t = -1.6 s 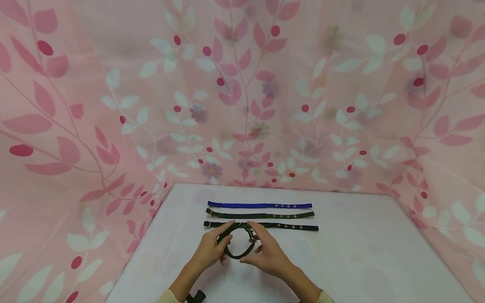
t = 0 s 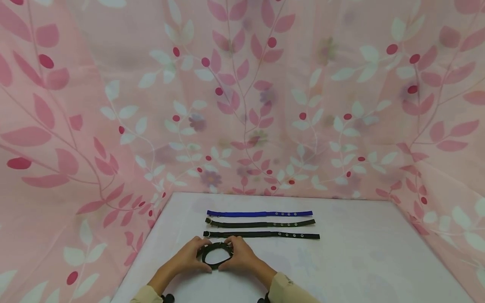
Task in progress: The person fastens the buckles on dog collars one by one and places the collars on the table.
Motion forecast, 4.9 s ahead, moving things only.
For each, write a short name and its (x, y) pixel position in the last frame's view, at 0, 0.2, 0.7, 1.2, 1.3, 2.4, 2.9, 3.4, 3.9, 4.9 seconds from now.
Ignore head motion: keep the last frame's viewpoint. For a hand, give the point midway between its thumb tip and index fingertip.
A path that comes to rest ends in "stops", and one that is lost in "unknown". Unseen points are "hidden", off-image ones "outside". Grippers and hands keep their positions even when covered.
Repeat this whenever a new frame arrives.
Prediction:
black dog collar with silver eyelets: (261, 234) (261, 234) (261, 234) (261, 234) (261, 234) (261, 234) (260, 235) (256, 235) (256, 232) (260, 249)
left hand: (210, 260) (210, 259) (210, 260) (202, 245) (199, 237) (208, 232) (207, 238) (203, 237) (198, 229) (206, 219)
right hand: (219, 257) (220, 258) (220, 258) (229, 251) (239, 248) (296, 238) (299, 242) (298, 242) (300, 232) (302, 227)

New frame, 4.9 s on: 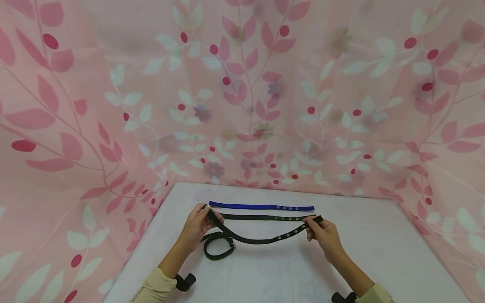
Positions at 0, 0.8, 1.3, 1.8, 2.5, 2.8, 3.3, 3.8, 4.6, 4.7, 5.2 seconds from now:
black dog collar with silver eyelets: (261, 242) (264, 256) (264, 262) (263, 258) (260, 255) (258, 252) (259, 252) (260, 254) (258, 254) (259, 251) (256, 247)
left hand: (209, 210) (223, 219) (224, 219) (230, 219) (240, 216) (247, 219) (253, 225) (256, 224) (255, 222) (255, 221) (245, 214)
right hand: (304, 222) (309, 222) (310, 223) (295, 224) (272, 229) (263, 231) (257, 230) (257, 226) (253, 228) (253, 229) (253, 234)

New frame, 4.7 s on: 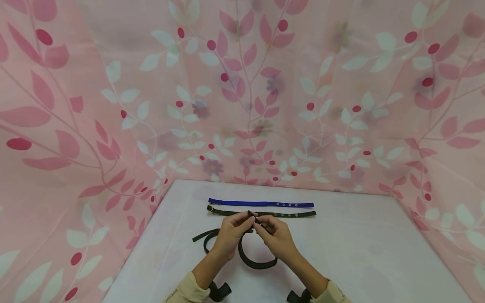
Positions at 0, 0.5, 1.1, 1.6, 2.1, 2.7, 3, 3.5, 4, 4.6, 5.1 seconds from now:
black dog collar with silver eyelets: (258, 248) (255, 244) (255, 240) (256, 238) (258, 238) (259, 240) (259, 241) (261, 240) (261, 241) (261, 247) (257, 245)
left hand: (254, 218) (244, 211) (228, 202) (218, 196) (216, 196) (218, 198) (221, 200) (250, 228) (256, 236) (259, 241) (256, 241)
right hand: (252, 226) (252, 231) (252, 233) (253, 234) (254, 236) (256, 238) (258, 237) (262, 230) (261, 231) (257, 225) (261, 222)

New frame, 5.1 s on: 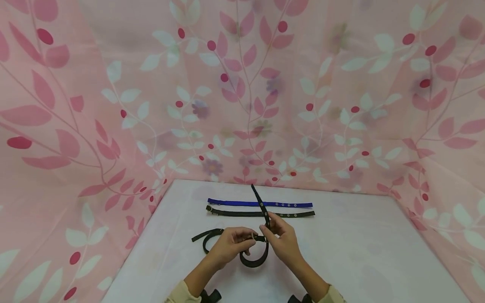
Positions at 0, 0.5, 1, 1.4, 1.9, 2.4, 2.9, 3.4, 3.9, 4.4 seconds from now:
black dog collar with silver eyelets: (256, 245) (254, 246) (253, 244) (250, 239) (246, 235) (245, 236) (245, 237) (245, 239) stops
left hand: (255, 241) (254, 237) (250, 234) (246, 228) (240, 222) (242, 223) (244, 225) stops
right hand: (260, 222) (270, 211) (271, 214) (267, 219) (259, 225) (253, 230) (252, 230) (252, 229) (251, 229) (249, 234)

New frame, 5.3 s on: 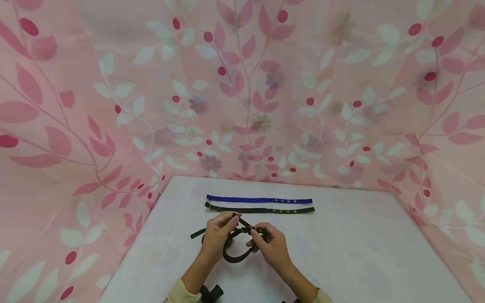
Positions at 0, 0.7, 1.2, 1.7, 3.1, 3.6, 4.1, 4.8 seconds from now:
black dog collar with silver eyelets: (242, 240) (242, 238) (243, 238) (253, 247) (261, 241) (261, 235) (254, 233) (256, 239)
left hand: (239, 218) (237, 219) (228, 209) (215, 203) (219, 203) (248, 225) (254, 229) (255, 234)
right hand: (249, 233) (249, 234) (242, 237) (246, 244) (256, 234) (260, 225) (261, 223) (267, 209)

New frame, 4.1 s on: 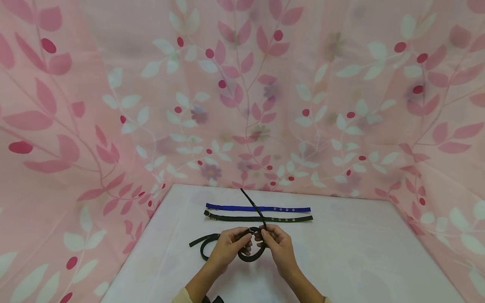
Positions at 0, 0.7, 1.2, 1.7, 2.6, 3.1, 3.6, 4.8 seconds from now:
black dog collar with silver eyelets: (252, 240) (255, 246) (252, 249) (250, 249) (245, 246) (243, 245) (242, 247) (242, 250)
right hand: (259, 230) (265, 216) (264, 222) (263, 220) (261, 226) (252, 235) (250, 241) (251, 246)

